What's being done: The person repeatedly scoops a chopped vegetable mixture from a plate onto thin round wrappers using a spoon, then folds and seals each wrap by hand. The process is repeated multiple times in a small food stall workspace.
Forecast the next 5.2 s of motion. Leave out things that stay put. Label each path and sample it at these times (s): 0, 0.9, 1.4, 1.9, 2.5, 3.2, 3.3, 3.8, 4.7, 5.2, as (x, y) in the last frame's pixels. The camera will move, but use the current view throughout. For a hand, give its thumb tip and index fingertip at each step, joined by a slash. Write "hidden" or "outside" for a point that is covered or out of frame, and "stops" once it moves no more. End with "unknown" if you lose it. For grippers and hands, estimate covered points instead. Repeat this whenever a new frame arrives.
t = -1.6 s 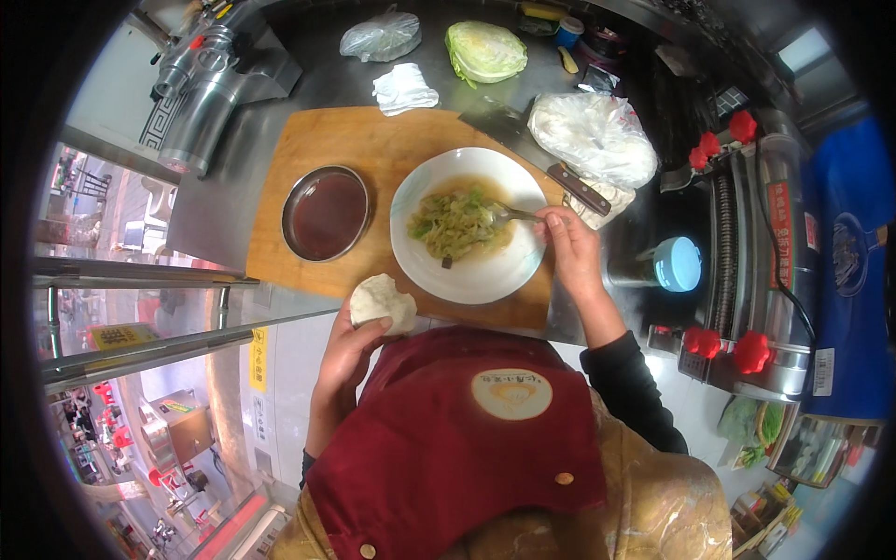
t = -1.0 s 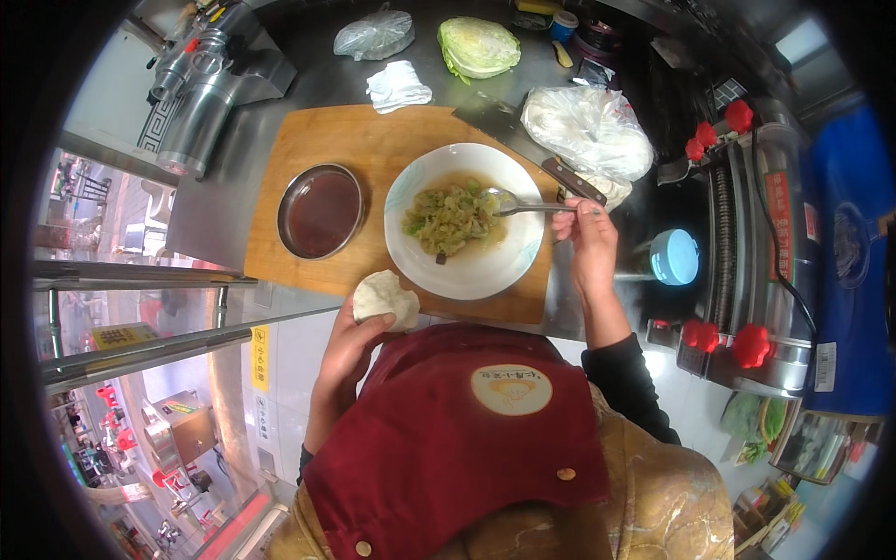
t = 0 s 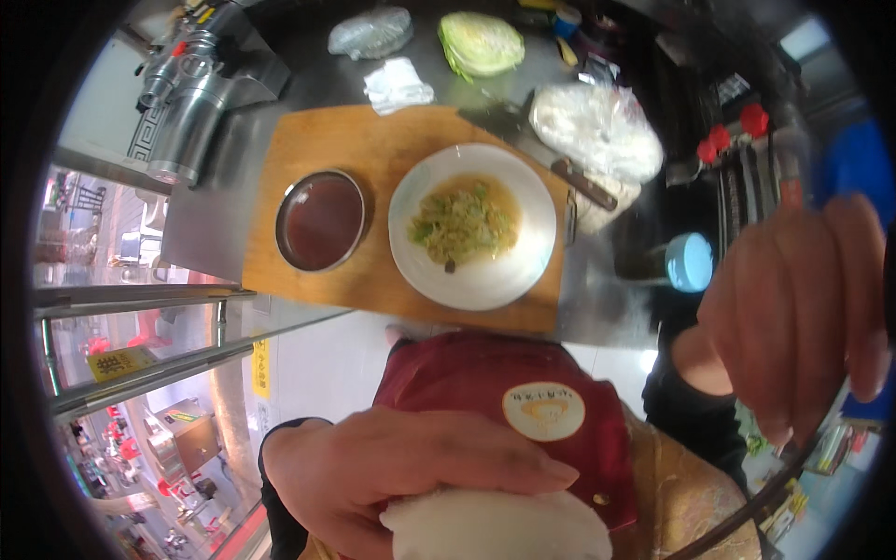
white steamed bun: (497, 529) (357, 286) (355, 323) (323, 474) (327, 502) (302, 503) (301, 506) (305, 508) (256, 527) (245, 527)
metal spoon: (742, 515) (527, 229) (526, 237) (508, 270) (508, 270) hidden hidden hidden hidden hidden
left hand: outside/(521, 476) (361, 327)/(354, 250) (365, 356)/(342, 282) (345, 481)/(302, 434) (330, 516)/(309, 498) (306, 512)/(293, 503) (304, 514)/(290, 505) (308, 517)/(295, 507) (257, 533)/(250, 524) (245, 532)/(241, 523)

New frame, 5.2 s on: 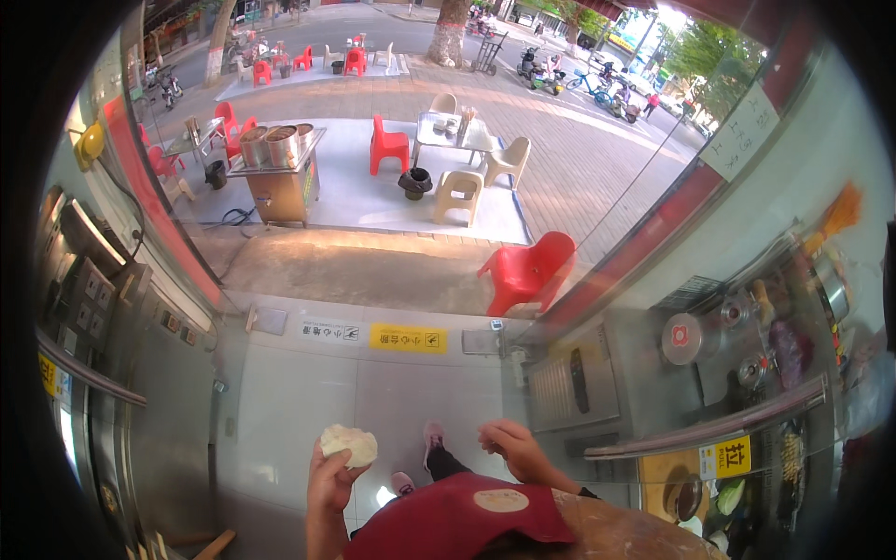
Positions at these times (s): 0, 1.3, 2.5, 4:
white steamed bun: (349, 447) (392, 294) (354, 216) (384, 213)
left hand: (347, 453)/(337, 426) (391, 296)/(375, 280) (365, 223)/(351, 216) (387, 216)/(381, 207)
right hand: (490, 430)/(480, 432) (514, 307)/(505, 310) (370, 212)/(362, 204) (498, 145)/(493, 150)

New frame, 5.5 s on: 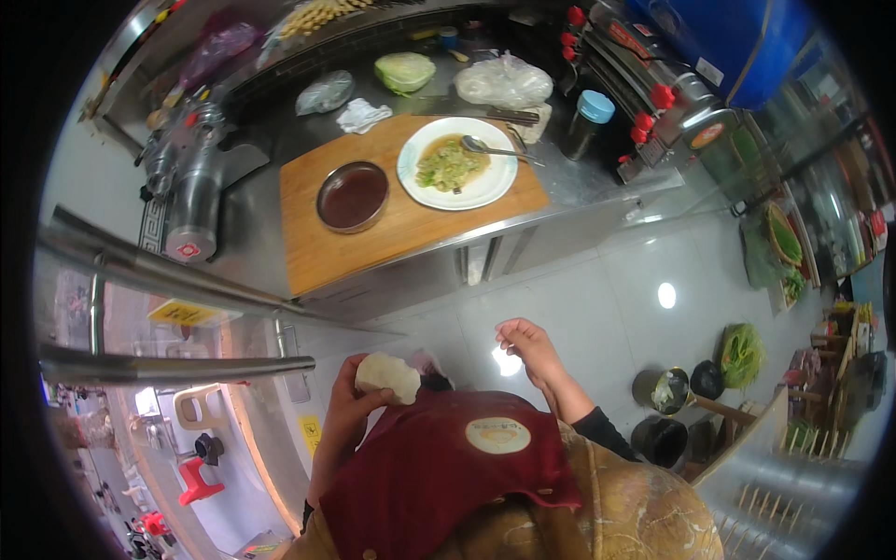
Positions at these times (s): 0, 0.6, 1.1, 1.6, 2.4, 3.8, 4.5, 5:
white steamed bun: (388, 378) (416, 259) (418, 227) (448, 209) (429, 222) (452, 155) (432, 187) (398, 206)
metal spoon: (497, 151) (491, 146) (471, 114) (491, 122) (505, 126) (490, 56) (588, 49) (510, 106)
left hand: (390, 394)/(378, 362) (416, 266)/(412, 245) (423, 235)/(408, 218) (458, 214)/(437, 203) (434, 228)/(414, 212) (458, 163)/(439, 137) (432, 198)/(413, 175) (396, 215)/(380, 194)
right hand: (505, 328)/(497, 329) (539, 159)/(538, 162) (493, 133)/(489, 133) (528, 163)/(514, 156) (525, 146)/(522, 148) (536, 37)/(519, 54) outside (543, 108)/(531, 117)

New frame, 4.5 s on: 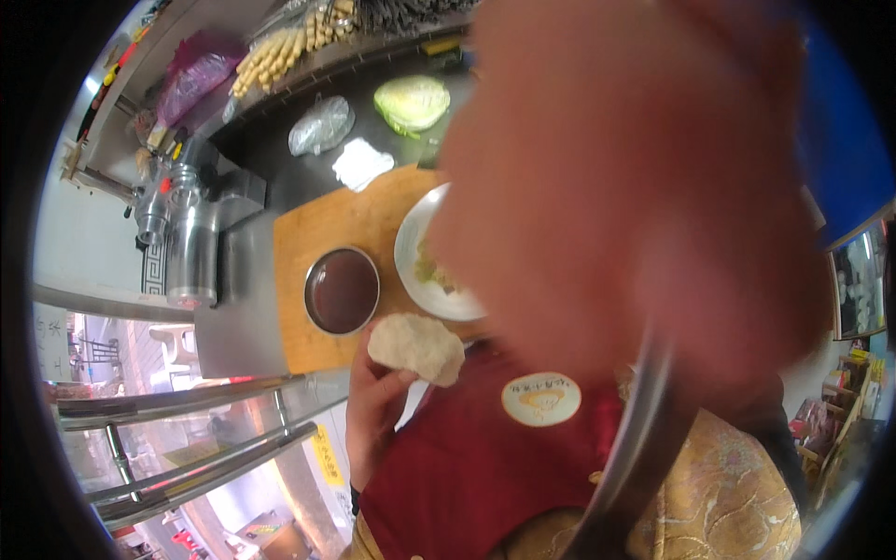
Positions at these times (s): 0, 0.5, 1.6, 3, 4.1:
white steamed bun: (416, 349) (384, 342) (380, 359) (407, 350) (404, 339)
metal spoon: (637, 434) (531, 235) (507, 276) (530, 261) (525, 258)
left hand: (413, 376)/(397, 319) (380, 363)/(365, 319) (374, 375)/(361, 338) (401, 364)/(390, 327) (401, 352)/(390, 316)
right hand: (636, 12)/(630, 259) (577, 212)/(560, 218) (546, 258)/(534, 264) (556, 263)/(547, 260) (566, 247)/(551, 249)

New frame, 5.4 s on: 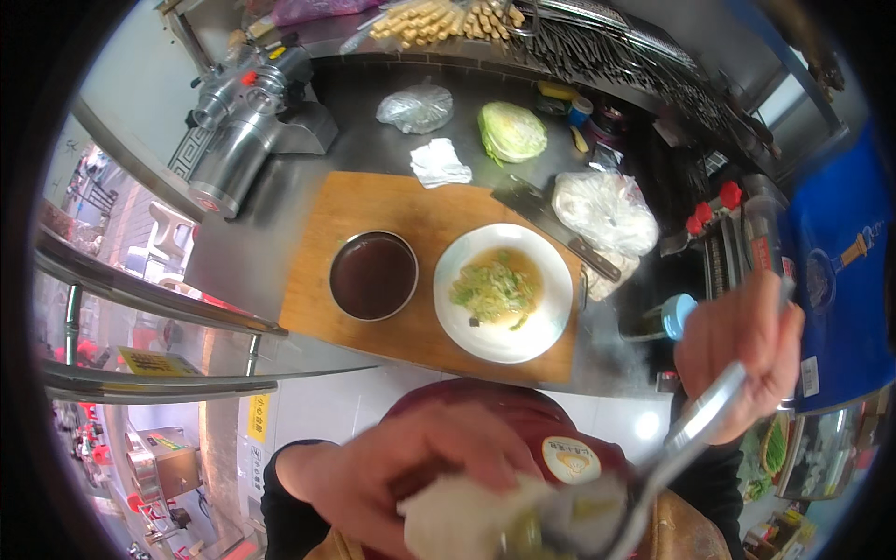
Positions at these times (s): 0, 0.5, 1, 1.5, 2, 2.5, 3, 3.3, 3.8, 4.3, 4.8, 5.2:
white steamed bun: (473, 519) outside (452, 497) (471, 350) (443, 419) (319, 524) (283, 555) (282, 547) (319, 548) hidden hidden hidden
metal spoon: (661, 469) (632, 281) (582, 302) (560, 311) (557, 321) (547, 307) stops
left hand: outside/(501, 479) outside/(360, 531) outside/(427, 415) (485, 379)/(450, 307) (454, 458)/(424, 366) (328, 545)/(296, 492) outside/(255, 533) outside/(254, 532) outside/(287, 532) unknown
right hand: (805, 311)/(753, 353) (726, 245)/(698, 255) (580, 327)/(576, 319) (559, 332)/(566, 312) (583, 350)/(598, 326) (494, 422)/(485, 408) (446, 457)/(444, 454) (420, 470)/(419, 471) (369, 475)/(355, 477) (416, 444)/(410, 440) (410, 441)/(403, 437) (418, 434)/(411, 432)

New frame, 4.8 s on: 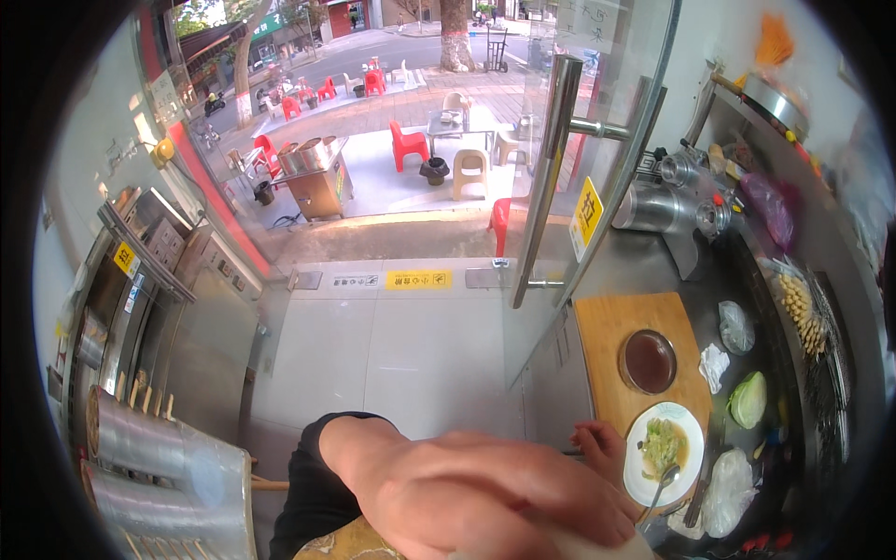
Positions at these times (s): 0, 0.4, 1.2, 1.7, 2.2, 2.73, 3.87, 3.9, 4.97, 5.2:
white steamed bun: (595, 546) (515, 482) (515, 387) (543, 382) (532, 414) (525, 376) (520, 382) (521, 382) (503, 386) (528, 400)
left hand: (592, 545)/(566, 506) (556, 437)/(558, 400) (512, 404)/(515, 364) (506, 390)/(529, 360) (528, 383)/(554, 401) (506, 372)/(533, 358) (515, 398)/(530, 373) (517, 399)/(534, 374) (488, 385)/(510, 376) (515, 399)/(536, 392)
right hand: (580, 433)/(577, 427) (583, 436)/(580, 432) (513, 412)/(534, 360) (534, 409)/(558, 364) (542, 430)/(553, 387) (542, 416)/(556, 386) (550, 404)/(553, 394) (552, 403)/(557, 393) outside/(579, 556) (599, 531)/(596, 519)

